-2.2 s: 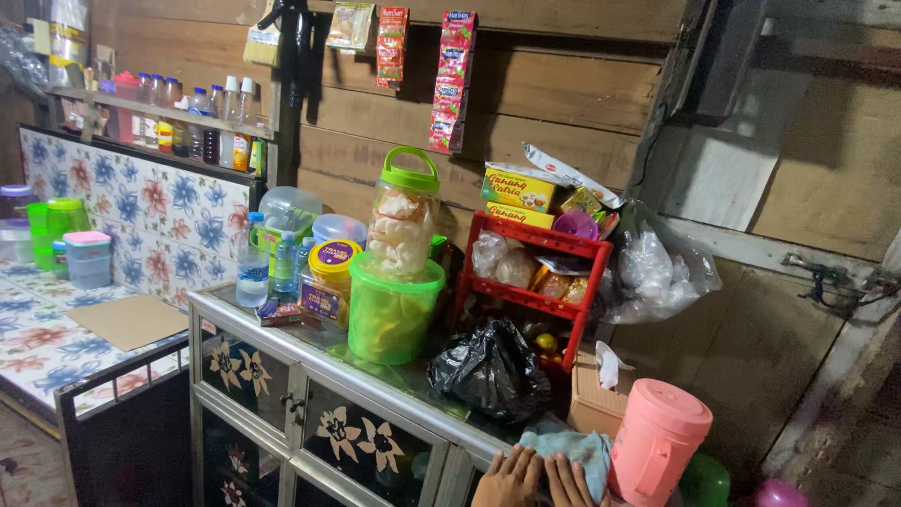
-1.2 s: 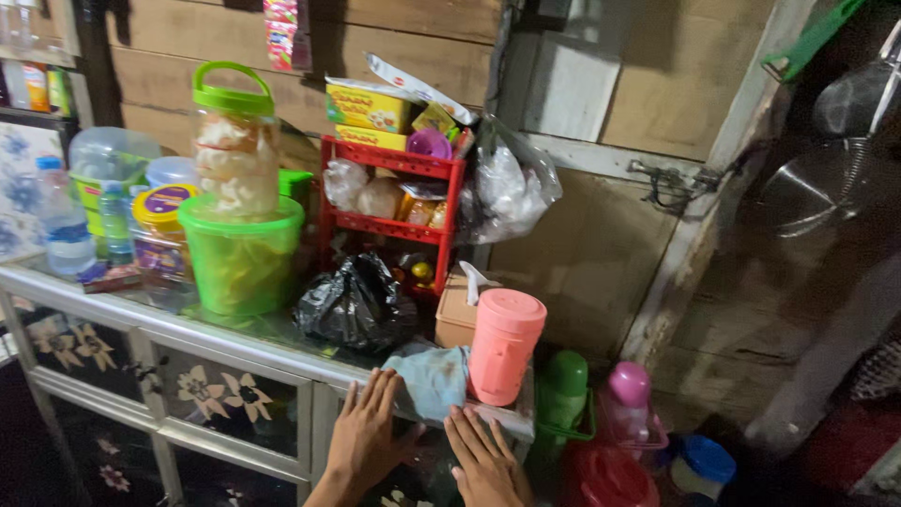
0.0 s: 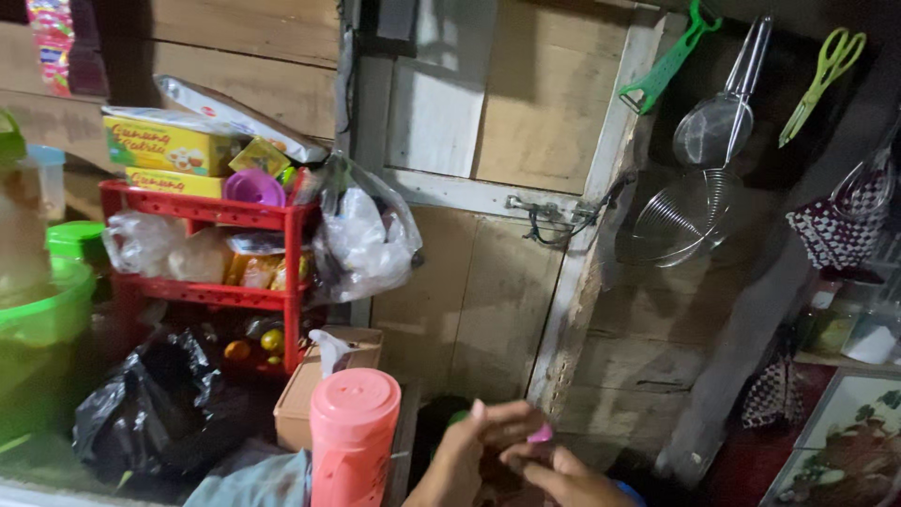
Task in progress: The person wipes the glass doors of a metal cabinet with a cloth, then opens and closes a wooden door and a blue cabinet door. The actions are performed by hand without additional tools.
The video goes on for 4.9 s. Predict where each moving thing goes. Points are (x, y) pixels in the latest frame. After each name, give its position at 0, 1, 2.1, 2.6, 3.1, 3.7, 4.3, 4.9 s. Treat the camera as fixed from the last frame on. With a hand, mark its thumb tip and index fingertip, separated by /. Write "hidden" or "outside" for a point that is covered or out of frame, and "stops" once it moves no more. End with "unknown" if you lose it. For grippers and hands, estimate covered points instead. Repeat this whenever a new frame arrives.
left hand: (470, 408)/(520, 416) (406, 301)/(455, 286) (515, 238)/(513, 196) (512, 238)/(513, 203) (510, 240)/(511, 206) (423, 260)/(458, 250) (522, 261)/(504, 243) (545, 234)/(545, 207)
right hand: (523, 468)/(509, 457) (621, 300)/(572, 288) (519, 233)/(525, 205) (520, 228)/(525, 203) (523, 231)/(525, 205) (592, 271)/(550, 259) (570, 279)/(557, 274) (581, 220)/(592, 212)

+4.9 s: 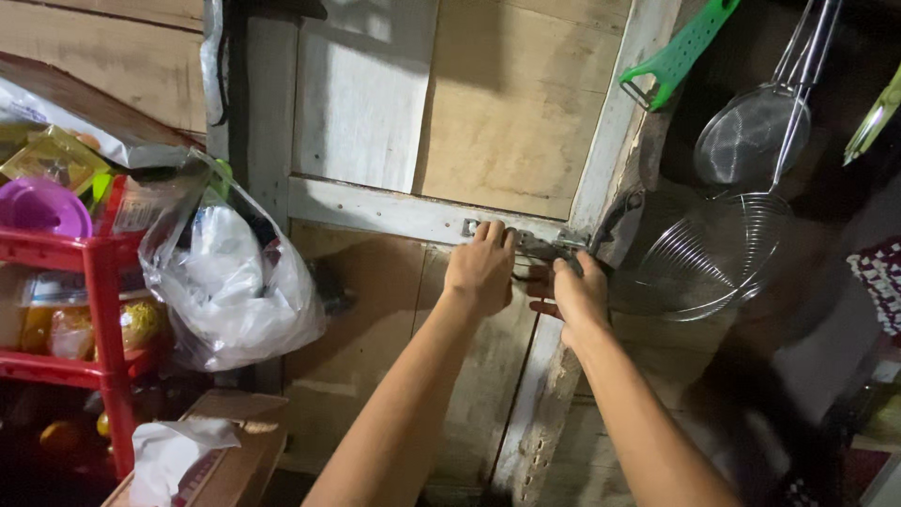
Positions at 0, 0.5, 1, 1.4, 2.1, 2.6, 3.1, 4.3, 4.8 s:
black rubber strap: (586, 259) (564, 265) (570, 267) (571, 266) (545, 274) (554, 281) (548, 223) stops
left hand: (503, 282)/(503, 242) (515, 286)/(505, 239) (524, 294)/(502, 237) (494, 300)/(506, 228) (453, 307)/(468, 234) (445, 331)/(435, 255) (439, 331)/(405, 273) (300, 344)/(344, 338) (295, 345)/(351, 330)
right hand: (557, 262)/(574, 248) (564, 265)/(566, 248) (546, 286)/(559, 251) (522, 309)/(526, 275) (526, 316)/(519, 282) (531, 323)/(521, 284) (529, 350)/(523, 306) (557, 369)/(521, 351) (561, 368)/(525, 351)

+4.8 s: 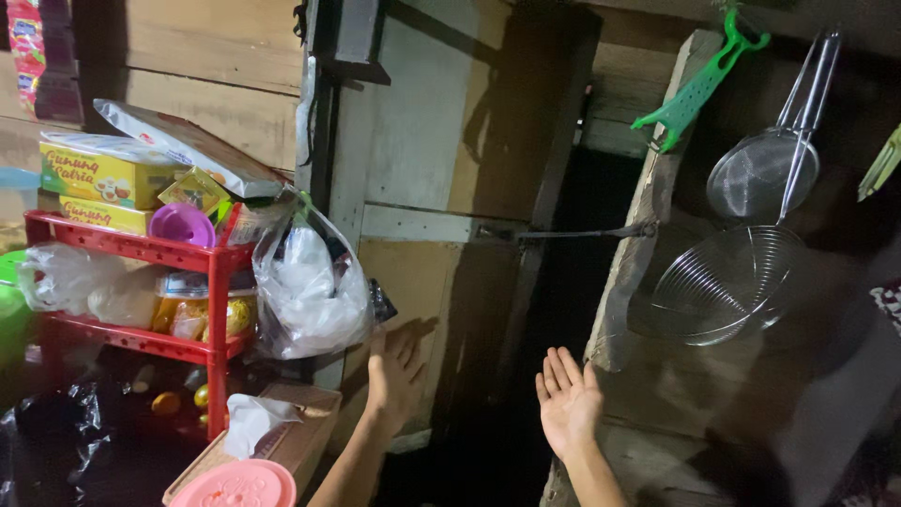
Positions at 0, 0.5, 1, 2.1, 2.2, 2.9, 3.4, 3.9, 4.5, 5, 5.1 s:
left hand: (376, 329)/(415, 323) (378, 328)/(417, 321) (363, 332)/(404, 326) (365, 362)/(404, 344) (362, 361)/(405, 344) (360, 351)/(404, 339) (367, 325)/(408, 309) (369, 313)/(415, 298) (461, 324)/(458, 312) (537, 360)/(532, 312) (539, 351)/(532, 299)
right hand: (590, 363)/(560, 349) (596, 366)/(563, 350) (603, 370)/(563, 352) (601, 391)/(556, 369) (600, 389)/(554, 368) (599, 384)/(555, 362) (610, 365)/(561, 338) (627, 351)/(573, 323) (532, 325)/(536, 302) (578, 270)/(587, 231) (583, 279)/(591, 241)

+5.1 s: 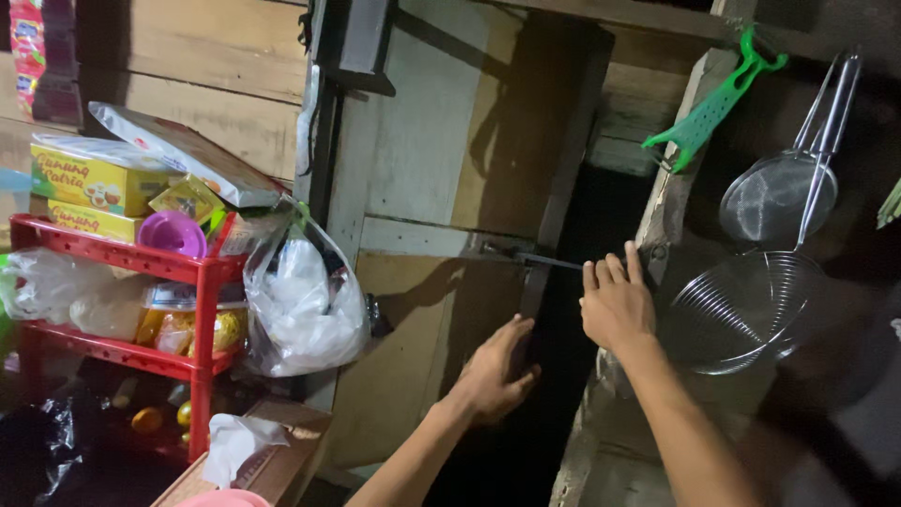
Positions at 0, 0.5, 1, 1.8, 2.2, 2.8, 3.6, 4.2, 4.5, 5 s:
black rubber strap: (583, 268) (582, 289) (593, 309) (586, 304) (595, 312) (605, 298) (614, 295) (597, 290) (585, 293) (580, 292)
left hand: (536, 373)/(529, 320) (553, 358)/(562, 297) (555, 341)/(576, 306) (547, 400)/(569, 347) (530, 319)/(542, 286) (554, 276)/(541, 252) (559, 283)/(540, 255) (545, 283)/(537, 254) stops
right hand: (582, 300)/(590, 262) (592, 315)/(586, 289) (601, 319)/(596, 312) (538, 301)/(541, 308) (548, 307)/(552, 308) (556, 303)/(560, 307) (584, 311)/(591, 308) (587, 277)/(598, 276) (590, 271)/(598, 277) (595, 262)/(605, 269)

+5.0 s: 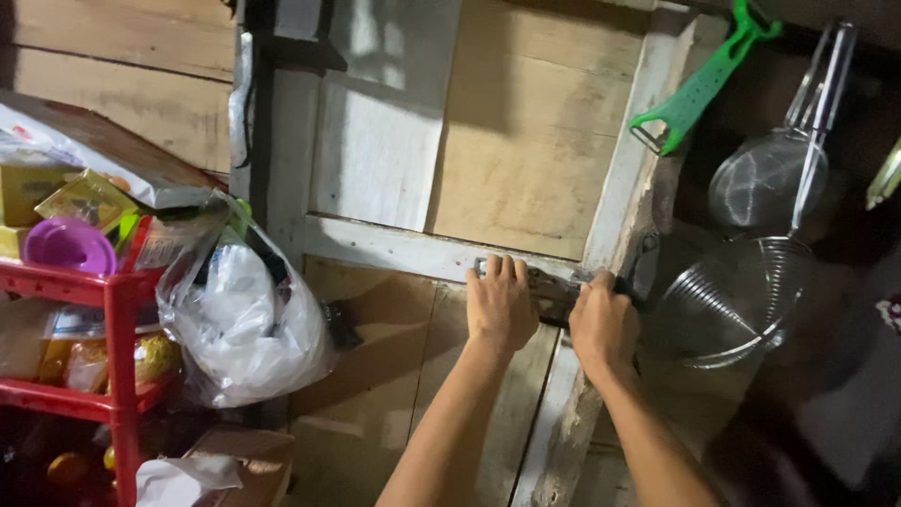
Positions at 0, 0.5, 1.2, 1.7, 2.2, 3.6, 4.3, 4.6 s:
black rubber strap: (566, 320) (570, 319) (590, 317) stops
left hand: (533, 305)/(516, 275) (535, 304)/(517, 274) (524, 354)/(524, 284) (489, 504)/(477, 464) outside/(458, 457) (509, 319)/(509, 274) (492, 327)/(515, 259) (475, 344)/(484, 261)
right hand: (583, 284)/(594, 292) (584, 281)/(593, 287) (560, 378)/(555, 359) outside/(535, 482) (598, 389)/(595, 373) (583, 288)/(590, 285) (565, 346)/(548, 303) (541, 308)/(549, 277)

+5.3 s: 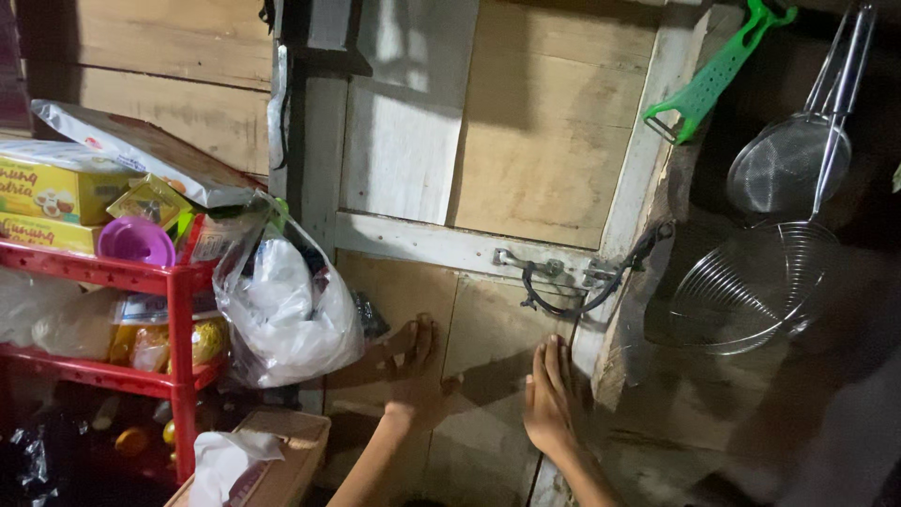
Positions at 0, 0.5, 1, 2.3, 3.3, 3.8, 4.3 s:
left hand: (459, 378)/(432, 324) (458, 381)/(433, 325) (481, 335)/(471, 265) (496, 323)/(471, 259) (369, 316)/(416, 309) (291, 316)/(373, 296) outside
right hand: (529, 375)/(543, 340) (533, 379)/(543, 342) (547, 302)/(559, 271) (542, 296)/(549, 274) (669, 356)/(595, 326) (627, 347)/(545, 310) (295, 410)/(164, 375)

